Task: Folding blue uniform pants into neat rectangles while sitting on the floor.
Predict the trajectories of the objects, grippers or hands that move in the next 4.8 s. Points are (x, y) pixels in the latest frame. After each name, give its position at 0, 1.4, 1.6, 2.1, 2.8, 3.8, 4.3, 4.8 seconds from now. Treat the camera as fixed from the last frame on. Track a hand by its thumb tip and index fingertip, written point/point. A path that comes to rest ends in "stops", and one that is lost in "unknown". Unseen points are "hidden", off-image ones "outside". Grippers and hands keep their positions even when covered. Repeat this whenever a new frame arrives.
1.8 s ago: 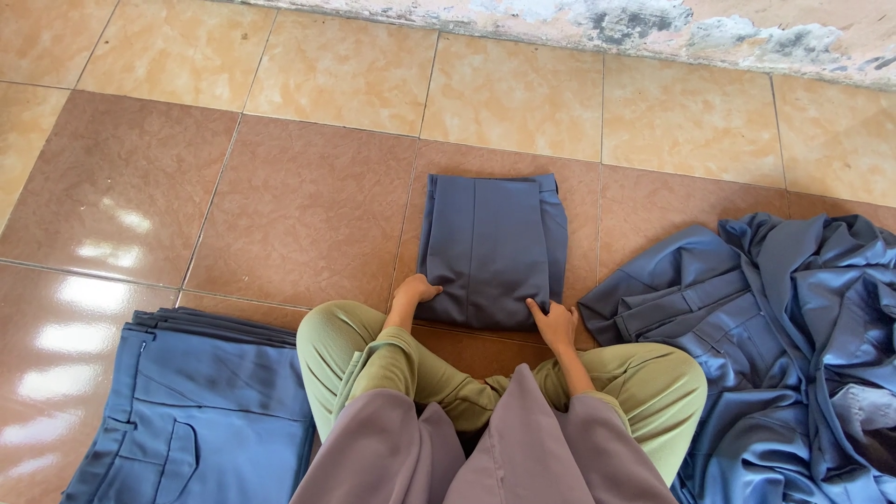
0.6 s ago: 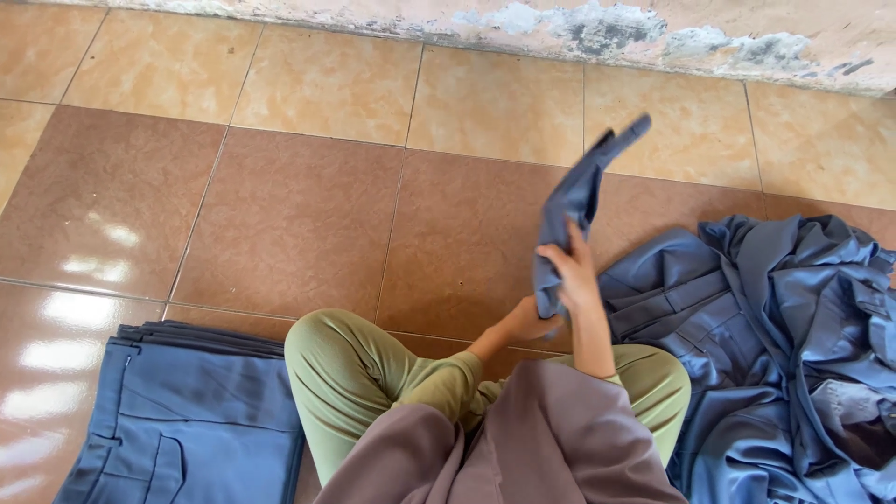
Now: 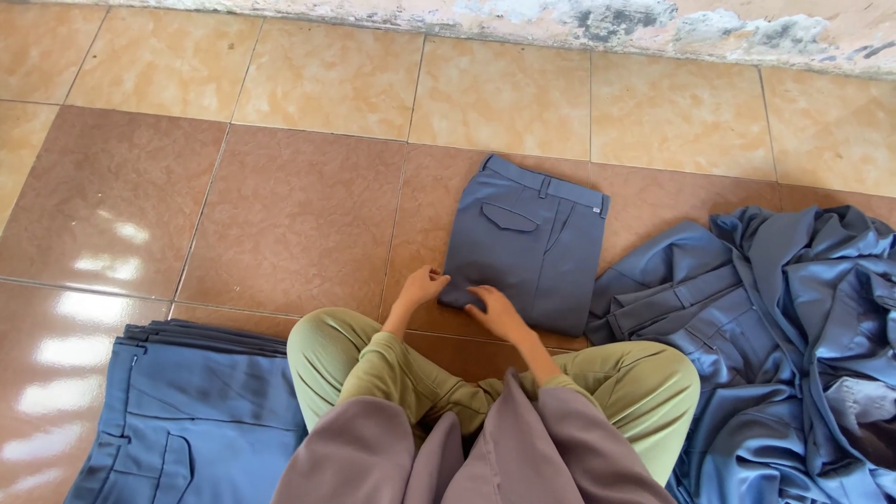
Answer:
folded blue uniform pants: (526, 245) (488, 257) (488, 257) (495, 270) (492, 275) (470, 258) (304, 328) (206, 441)
left hand: (448, 280)/(437, 275) (426, 266)/(410, 268) (430, 276)/(410, 271) (420, 264)/(416, 264) (445, 280)/(428, 273) (368, 280)/(382, 264) (182, 471)/(196, 457) outside
right hand: (467, 305)/(467, 288) (548, 290)/(564, 284) (545, 298)/(558, 285) (557, 297)/(560, 291) (548, 304)/(553, 292) (551, 261)/(551, 246) (352, 296)/(346, 277) (250, 390)/(251, 368)

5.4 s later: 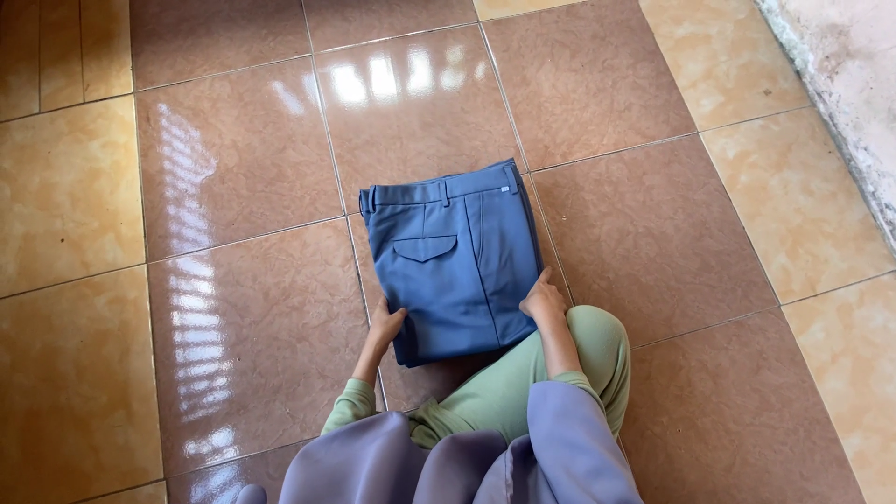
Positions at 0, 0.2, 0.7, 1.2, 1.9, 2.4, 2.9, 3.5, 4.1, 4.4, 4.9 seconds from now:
left hand: (407, 312)/(390, 294) (411, 296)/(374, 264) (470, 280)/(449, 253) (472, 267)/(451, 243) (702, 320)/(693, 270) outside outside outside outside outside outside
right hand: (531, 305)/(552, 271) (519, 280)/(532, 239) (494, 278)/(504, 247) (504, 275)/(510, 246) (759, 360)/(801, 336) outside outside outside outside outside outside

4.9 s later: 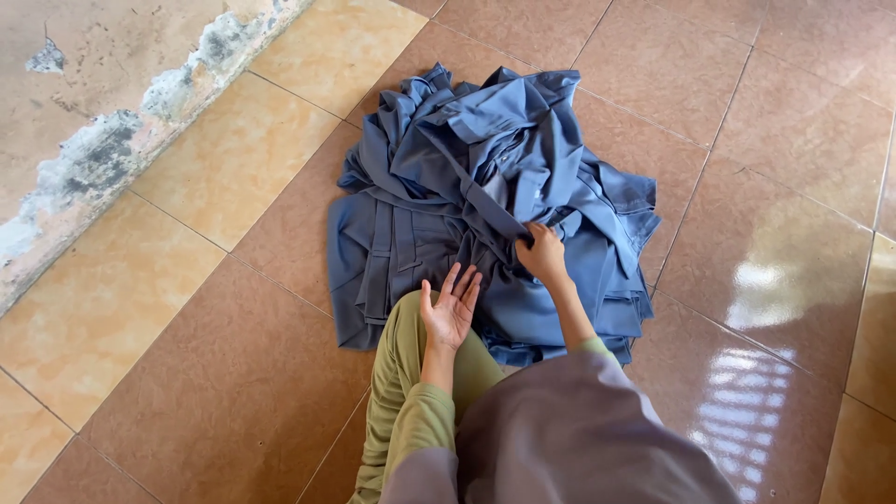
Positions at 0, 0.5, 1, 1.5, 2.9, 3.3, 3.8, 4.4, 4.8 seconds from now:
crumpled blue uniform pants: (501, 157) (484, 228) (483, 229) (510, 243) (218, 426) (217, 421) (231, 399) (230, 403) (238, 397)
left hand: (422, 280)/(457, 264) (451, 335)/(434, 317) (472, 320)/(463, 295) (476, 317)/(461, 293) outside (249, 486)/(196, 490) outside (230, 494)/(192, 483) (223, 501)/(196, 497)
right hand: (518, 242)/(520, 230) (460, 355)/(456, 352) (479, 248)/(525, 192) (497, 291)/(498, 286) (220, 439)/(190, 395) (268, 431)/(249, 394) (289, 397)/(274, 362) (255, 447)/(228, 443) (207, 424)/(203, 408)

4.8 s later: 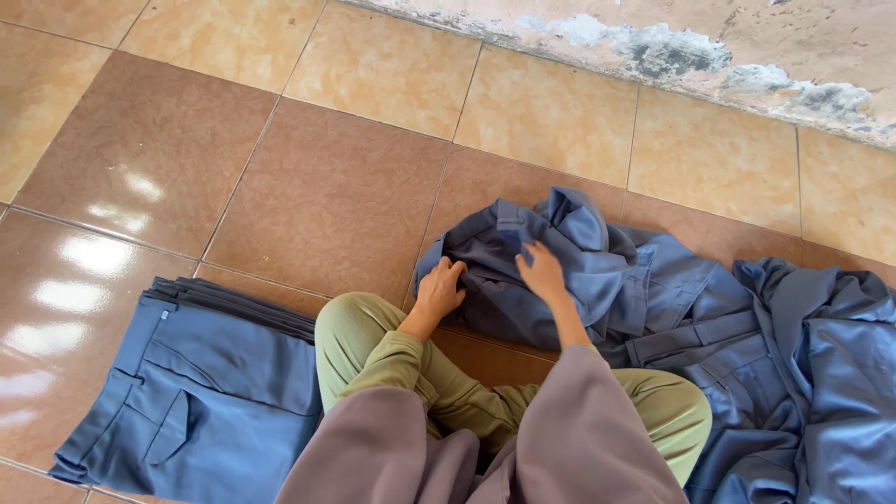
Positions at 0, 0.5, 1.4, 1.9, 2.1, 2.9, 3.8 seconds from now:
crumpled blue uniform pants: (546, 272) (550, 255) (534, 271) (540, 263) (541, 266) (507, 255) (587, 247)
left hand: (461, 291)/(462, 270) (461, 284)/(471, 278) (459, 293)/(482, 259) (467, 280)/(469, 272) (482, 276)/(495, 247) (469, 219)/(479, 196) (398, 184)/(389, 160)
right hand: (517, 256)/(522, 244) (606, 220)/(640, 187) (554, 231)/(551, 225) (572, 217)/(568, 227) (523, 243)/(520, 239) (570, 286)/(562, 289) (734, 259)/(744, 254)

